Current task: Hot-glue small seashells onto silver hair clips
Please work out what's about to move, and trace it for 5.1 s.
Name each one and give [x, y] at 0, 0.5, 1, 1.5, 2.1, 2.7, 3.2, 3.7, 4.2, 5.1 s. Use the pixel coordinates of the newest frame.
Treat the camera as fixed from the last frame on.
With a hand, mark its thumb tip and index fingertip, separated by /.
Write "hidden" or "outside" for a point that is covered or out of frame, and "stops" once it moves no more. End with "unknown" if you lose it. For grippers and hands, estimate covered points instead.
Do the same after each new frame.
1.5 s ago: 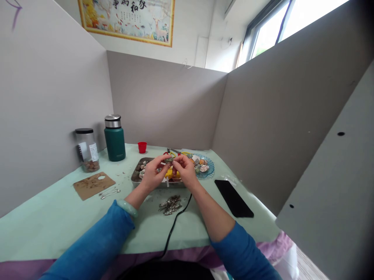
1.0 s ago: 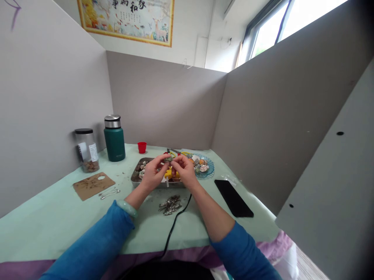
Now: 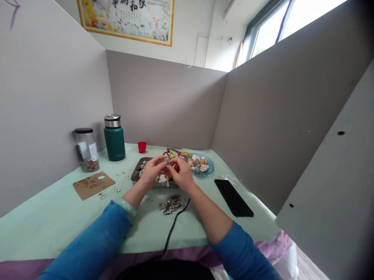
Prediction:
small greenish seashell: [167, 160] [167, 161] [168, 162] [169, 162] [170, 161] [170, 161] [159, 156] stops
silver hair clip: [168, 163] [168, 164] [169, 165] [170, 165] [171, 164] [171, 164] [159, 174] [152, 207] stops
yellow hot glue gun: [170, 176] [170, 176] [170, 176] [170, 176] [170, 176] [170, 176] [170, 176] [170, 176] [171, 173] [178, 157]
left hand: [170, 162]/[168, 158] [170, 164]/[169, 159] [170, 162]/[170, 159] [169, 162]/[169, 160] [171, 163]/[169, 158] [170, 163]/[170, 158] [160, 156]/[159, 153] [158, 155]/[157, 152] stops
right hand: [168, 166]/[169, 164] [171, 166]/[169, 167] [173, 164]/[171, 165] [173, 164]/[171, 165] [173, 164]/[171, 164] [174, 164]/[172, 165] [165, 174]/[163, 174] [153, 202]/[157, 204] [174, 178]/[174, 171] [173, 160]/[169, 164]

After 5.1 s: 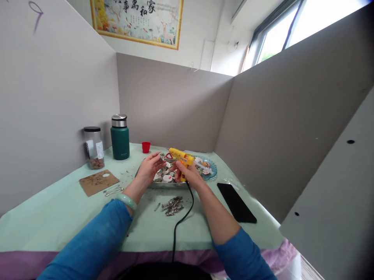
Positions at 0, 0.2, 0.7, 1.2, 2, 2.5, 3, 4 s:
right hand: [177, 161]/[172, 166] [173, 164]/[173, 172] [172, 166]/[174, 172] [172, 166]/[176, 176] [172, 167]/[176, 177] [171, 167]/[175, 176] [171, 167]/[174, 176] [171, 167]/[172, 174]

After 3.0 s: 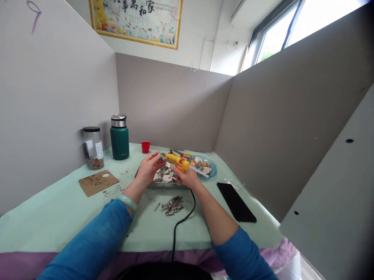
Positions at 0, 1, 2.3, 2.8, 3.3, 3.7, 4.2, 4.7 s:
silver hair clip: [157, 207] [157, 207] [157, 207] [157, 207] [157, 207] [156, 208] [154, 201] [168, 159]
yellow hot glue gun: [179, 162] [179, 162] [179, 162] [177, 168] [175, 175] stops
right hand: [171, 167]/[174, 176] [171, 167]/[172, 174] [171, 167]/[172, 170] [172, 174]/[179, 169] [162, 188]/[162, 189] [159, 207]/[159, 207] [158, 204]/[157, 203] [171, 157]/[170, 158]

